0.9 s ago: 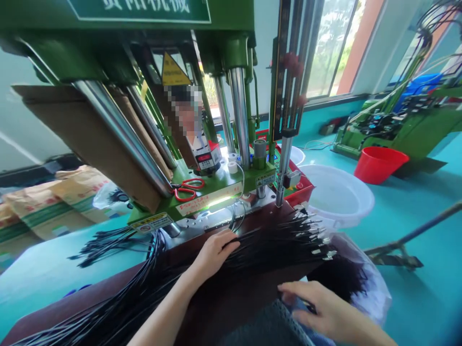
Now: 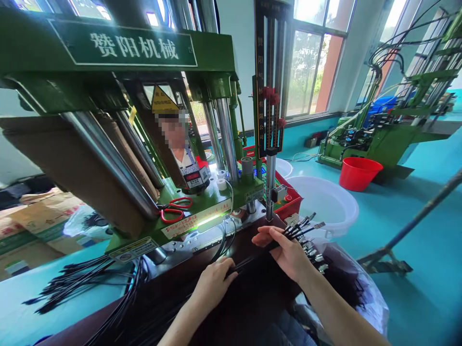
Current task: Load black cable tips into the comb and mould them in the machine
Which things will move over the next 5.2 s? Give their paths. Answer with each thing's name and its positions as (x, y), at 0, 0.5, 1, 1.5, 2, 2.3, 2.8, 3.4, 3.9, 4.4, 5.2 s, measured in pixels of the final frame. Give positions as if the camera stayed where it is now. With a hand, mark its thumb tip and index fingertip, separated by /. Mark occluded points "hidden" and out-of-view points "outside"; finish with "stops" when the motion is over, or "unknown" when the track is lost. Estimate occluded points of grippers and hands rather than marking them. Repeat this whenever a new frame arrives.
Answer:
black cable bunch with metal tips: (260, 252) (241, 267) (279, 289) (292, 248) (292, 253) (296, 264) (280, 259) (280, 290) (260, 305) (243, 301) (261, 322)
metal comb bar: hidden hidden hidden hidden hidden hidden hidden hidden hidden (229, 242) (272, 253)
left hand: (234, 271)/(235, 271) (207, 278)/(218, 259) (269, 341)/(261, 327) (296, 251)/(293, 256) (298, 260)/(296, 266) (309, 274)/(301, 282) (288, 256)/(284, 264) (287, 265)/(294, 283) (264, 255)/(272, 268) (244, 252)/(247, 261) (276, 271)/(269, 278)
right hand: (271, 230)/(261, 230) (267, 245)/(248, 279) (283, 249)/(269, 252) (298, 242)/(295, 240) (303, 251)/(296, 245) (304, 259)/(295, 259) (291, 252)/(275, 246) (273, 238)/(260, 247) (251, 251)/(240, 247) (249, 241)/(246, 241) (281, 259)/(275, 250)

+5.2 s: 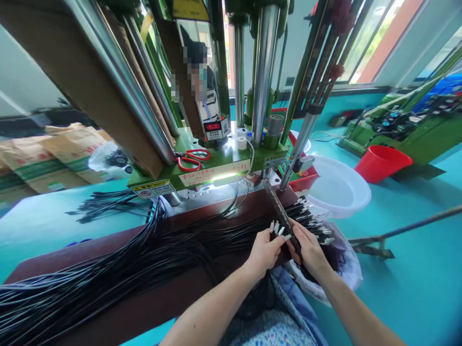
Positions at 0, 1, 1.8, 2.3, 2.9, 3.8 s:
metal comb bar: (284, 219) (280, 221) (277, 222) (279, 221) (278, 219) (273, 222)
left hand: (290, 235)/(278, 239) (280, 234)/(275, 238) (273, 226)/(269, 231) unknown
right hand: (294, 226)/(286, 217) (291, 227)/(283, 220) (287, 231)/(279, 222) (289, 230)/(282, 222) (290, 232)/(283, 223) (288, 235)/(280, 225)

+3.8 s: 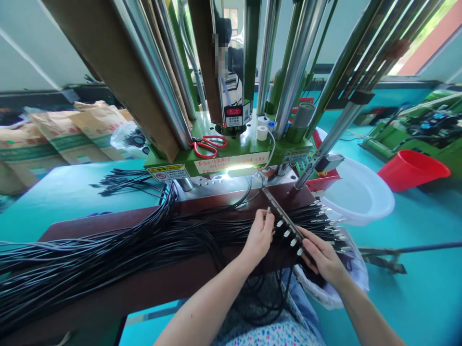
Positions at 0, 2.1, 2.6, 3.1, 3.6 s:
black cable bunch with metal tips: (274, 264) (270, 262) (260, 269) (264, 241) (265, 228)
metal comb bar: (287, 222) (281, 227) (274, 225) (255, 204) (256, 202)
left hand: (274, 214)/(271, 221) (262, 216)/(259, 228) (248, 231)/(240, 237) (220, 212)/(218, 217) (226, 197)/(222, 202)
right hand: (304, 239)/(294, 226) (298, 246)/(288, 228) (291, 235)/(284, 224) (273, 201)/(269, 199) (271, 190)/(270, 192)

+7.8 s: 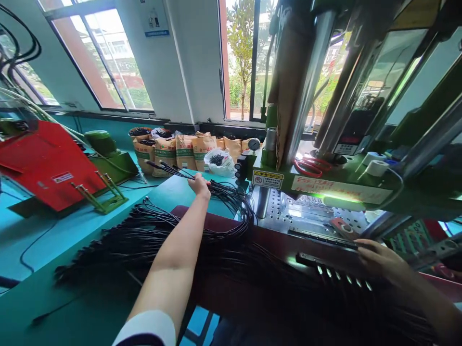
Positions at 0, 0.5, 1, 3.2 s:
black cable bunch with metal tips: (346, 300) (348, 304) (355, 309) (317, 240)
metal comb bar: (338, 269) (339, 270) (342, 265) (315, 207)
black cable bunch with moulded tips: (206, 185) (229, 195) hidden hidden
left hand: (201, 174)/(199, 177) (222, 184)/(221, 196) (343, 326)/(329, 295) (306, 205)/(301, 206)
right hand: (361, 248)/(356, 243) (380, 279)/(361, 267) (385, 271)/(369, 268) (325, 211)/(323, 211)

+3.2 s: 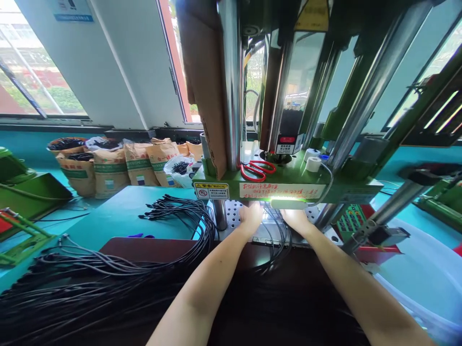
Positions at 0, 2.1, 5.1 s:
black cable bunch with metal tips: (276, 240) (278, 240) (291, 257)
right hand: (282, 208)/(281, 208) (272, 208)/(273, 210) outside

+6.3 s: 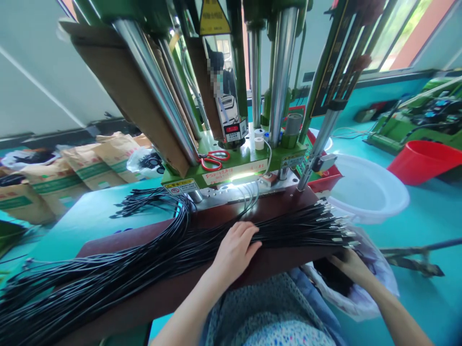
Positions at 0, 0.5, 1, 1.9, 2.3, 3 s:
black cable bunch with metal tips: hidden hidden hidden (286, 225) (297, 255) (302, 260)
left hand: (259, 244)/(260, 233) (271, 228)/(264, 227) (265, 216)/(261, 214) (266, 242)/(263, 243) (300, 269)/(303, 267) (313, 247)/(314, 259)
right hand: (327, 253)/(326, 245) (342, 283)/(334, 253) (305, 256)/(294, 251) (317, 197)/(304, 193) (285, 258)/(268, 249) (294, 226)/(273, 223)

